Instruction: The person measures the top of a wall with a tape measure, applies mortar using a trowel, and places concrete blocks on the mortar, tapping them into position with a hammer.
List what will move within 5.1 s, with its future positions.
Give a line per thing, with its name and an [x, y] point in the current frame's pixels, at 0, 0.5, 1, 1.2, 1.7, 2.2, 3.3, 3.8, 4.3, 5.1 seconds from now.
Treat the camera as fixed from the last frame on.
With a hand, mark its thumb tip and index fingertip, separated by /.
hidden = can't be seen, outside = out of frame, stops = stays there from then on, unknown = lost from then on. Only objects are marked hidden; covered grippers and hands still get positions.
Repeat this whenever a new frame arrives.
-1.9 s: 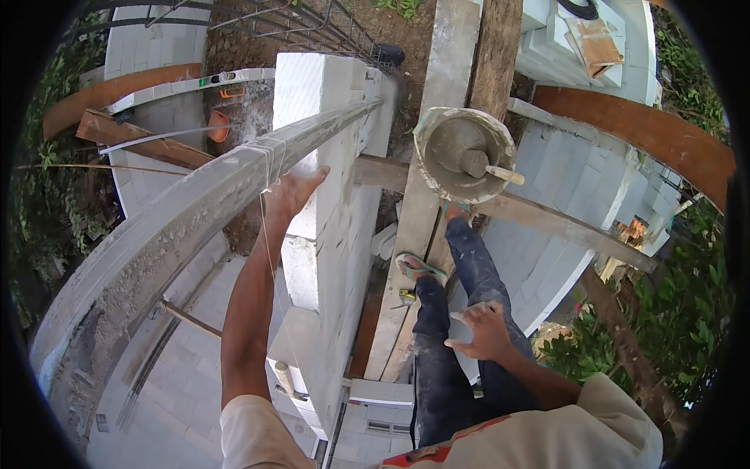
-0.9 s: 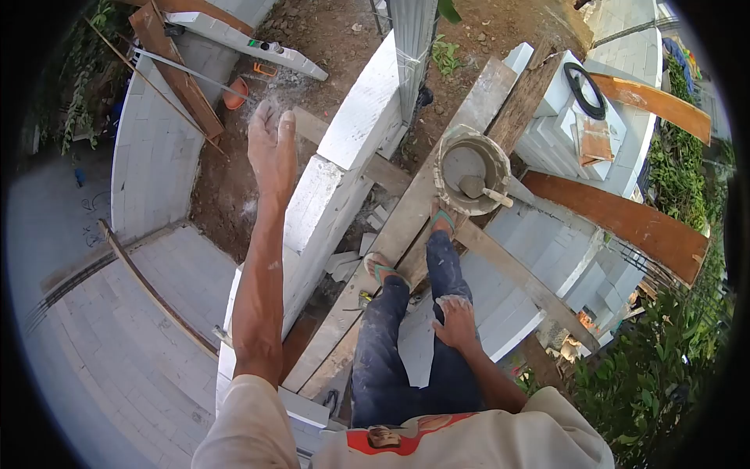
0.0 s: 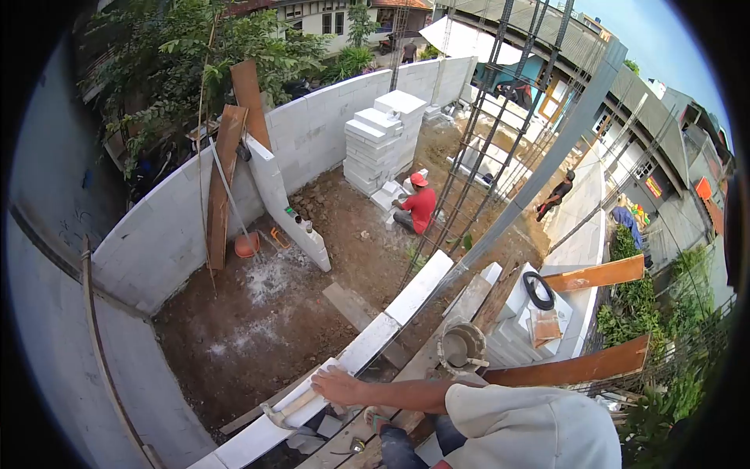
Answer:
claw hammer with wooden handle: [299, 402] [295, 412] [433, 403] [468, 393] [458, 335] [443, 309] [436, 307] [438, 297] [443, 344] [379, 260]
left hand: [391, 447]/[381, 441] [360, 468]/outside [357, 449]/[357, 449] [366, 439]/[364, 439] [406, 348]/[393, 336] [408, 321]/[400, 298] [405, 323]/[400, 299] [396, 317]/[381, 303] [392, 332]/[374, 317] [370, 327]/[362, 324]
right hand: [325, 396]/[313, 384] [324, 416]/[321, 400] [444, 424]/[451, 418] [473, 409]/[480, 415] [459, 346]/[462, 351] [443, 316]/[447, 320] [438, 316]/[443, 315] [439, 308]/[442, 311] [440, 347]/[442, 353] [387, 268]/[384, 256]

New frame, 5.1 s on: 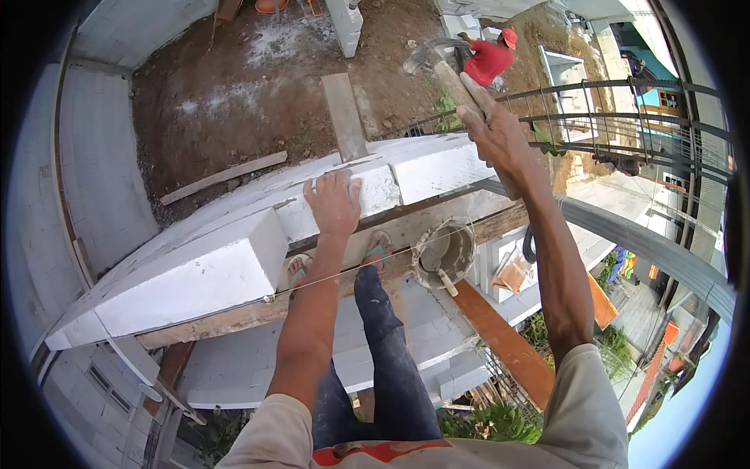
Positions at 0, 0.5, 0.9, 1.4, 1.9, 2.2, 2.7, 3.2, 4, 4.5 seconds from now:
claw hammer with wooden handle: [455, 89] [391, 115] [383, 134] [381, 123] [390, 84] [491, 223] [383, 327] [381, 255] [371, 266] [371, 266]
mortar trowel: [439, 273] [439, 273] [439, 273] [439, 273] [439, 273] [439, 273] [439, 273] [439, 273] [445, 267] [430, 285]
mortar bucket: [444, 253] [444, 253] [444, 253] [444, 253] [444, 253] [444, 253] [444, 253] [444, 253] [442, 251] [441, 271]
left hand: [356, 184]/[346, 170] [354, 180]/[348, 172] [353, 181]/[348, 172] [354, 181]/[349, 172] [356, 182]/[350, 173] [362, 220]/[354, 189] [310, 355]/[307, 330] [339, 302]/[344, 284] [427, 243]/[429, 237] [425, 264]/[430, 260]
right hand: [464, 117]/[469, 90] [406, 126]/[397, 121] [397, 131]/[399, 130] [402, 132]/[404, 138] [410, 111]/[415, 103] [482, 269]/[493, 234] [380, 338]/[379, 341] [381, 277]/[388, 270] [449, 279]/[451, 279] [425, 298]/[426, 297]

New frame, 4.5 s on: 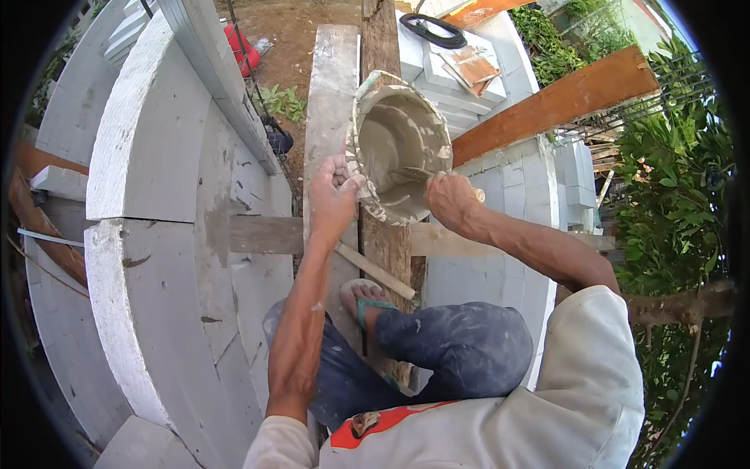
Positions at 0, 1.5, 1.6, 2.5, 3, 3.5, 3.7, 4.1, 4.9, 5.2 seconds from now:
mortar trowel: [424, 178] [165, 215] [142, 238] [375, 136] [360, 165] [157, 268] [180, 327] [260, 285] [375, 179] [387, 165]
mortar bucket: [398, 149] [349, 152] stops
left hand: [360, 178]/[355, 165] [324, 284]/[318, 275] [325, 283]/[323, 275] [331, 286]/[328, 283] [326, 288]/[327, 280] [327, 289]/[326, 278] [329, 280]/[329, 269] [322, 287]/[321, 276] [339, 292]/[328, 280] [333, 291]/[330, 281]
right hand: [442, 195]/[443, 192] [237, 233]/[205, 213] [219, 251]/[183, 233] [392, 151]/[402, 146] [385, 193]/[390, 190] [228, 281]/[198, 268] [249, 322]/[211, 317] [312, 280]/[284, 268] [395, 181]/[398, 176] [412, 190]/[418, 191]

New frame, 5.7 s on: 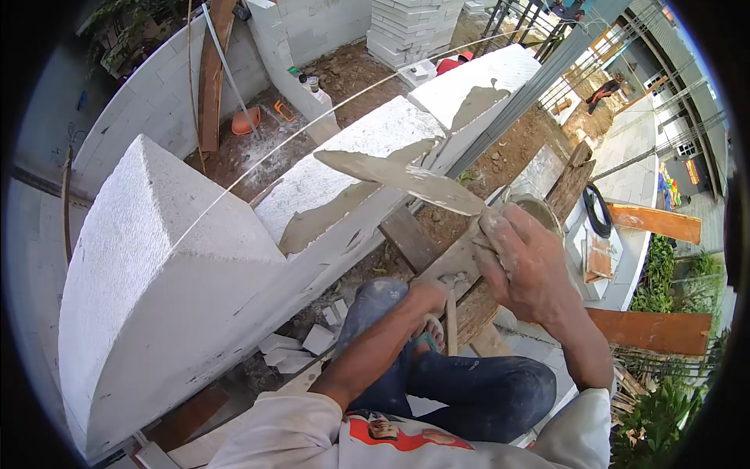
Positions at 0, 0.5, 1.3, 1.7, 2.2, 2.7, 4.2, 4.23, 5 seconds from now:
mortar trowel: [420, 185] [441, 103] [533, 248] [516, 269] [540, 246] [491, 99] [525, 266] [527, 263] [553, 163]
left hand: [435, 304]/[438, 300] [431, 300]/[431, 293] [428, 301]/[425, 298] [427, 299]/[429, 297] [429, 299]/[430, 294] [427, 296]/[429, 290] [427, 301]/[427, 291] [427, 300]/[428, 291] [419, 293]/[420, 285]
right hand: [485, 251]/[486, 219] [483, 159]/[483, 142] [544, 268]/[549, 272] [526, 275]/[530, 276] [535, 281]/[533, 283] [540, 147]/[539, 129] [531, 291]/[531, 293] [533, 289]/[531, 291] [567, 195]/[540, 185]

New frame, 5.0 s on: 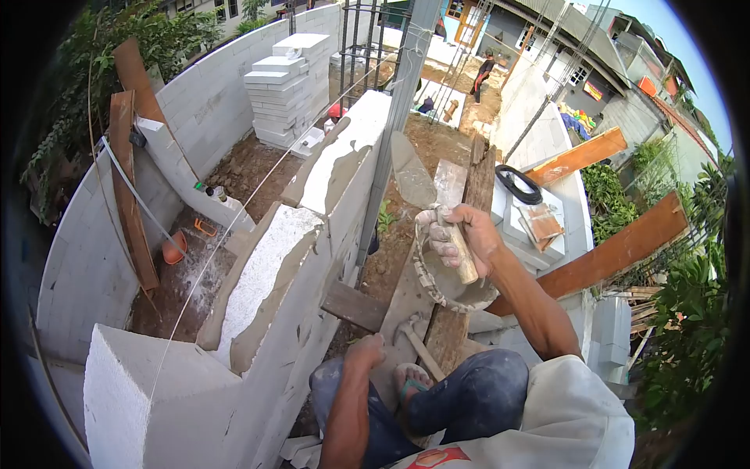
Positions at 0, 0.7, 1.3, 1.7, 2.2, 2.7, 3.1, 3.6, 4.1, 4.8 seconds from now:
mortar trowel: [424, 193] [406, 118] [472, 260] [459, 283] [426, 217] [429, 208] [463, 268] [470, 259] [428, 101] [453, 120]
left hand: [381, 351]/[379, 344] [378, 356]/[372, 347] [383, 355]/[378, 344] [383, 355]/[378, 344] [385, 354]/[382, 345] [377, 355]/[371, 347] [380, 357]/[375, 347] [378, 354]/[371, 346] [369, 351]/[362, 343] [368, 351]/[359, 343]
right hand: [450, 214]/[422, 218] [423, 144]/[423, 134] [490, 271]/[495, 267] [474, 294]/[480, 293] [442, 255]/[428, 251] [439, 254]/[445, 234] [474, 277]/[481, 275] [485, 281]/[487, 281] [449, 121]/[447, 112] [471, 146]/[475, 144]

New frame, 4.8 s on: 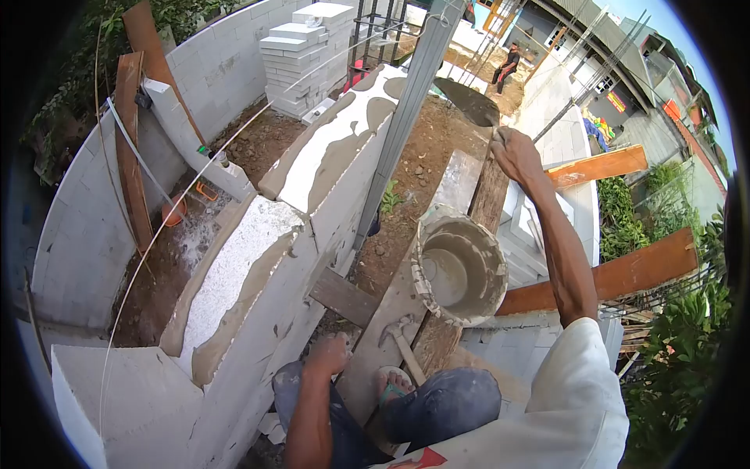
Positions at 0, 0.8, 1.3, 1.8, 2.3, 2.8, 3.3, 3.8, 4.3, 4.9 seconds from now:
mortar trowel: [478, 111] [459, 297] [406, 288] [191, 385] outside [475, 295] [451, 279] hidden hidden hidden
left hand: [350, 354]/[342, 344] [358, 363]/[352, 350] [364, 388]/[352, 364] outside outside outside outside unknown
right hand: [495, 144]/[499, 142] [478, 308]/[481, 307] [441, 321]/[441, 313] [256, 457]/[266, 435] outside [465, 318]/[467, 323] [498, 452]/[494, 442] [567, 457]/[573, 423] outside unknown

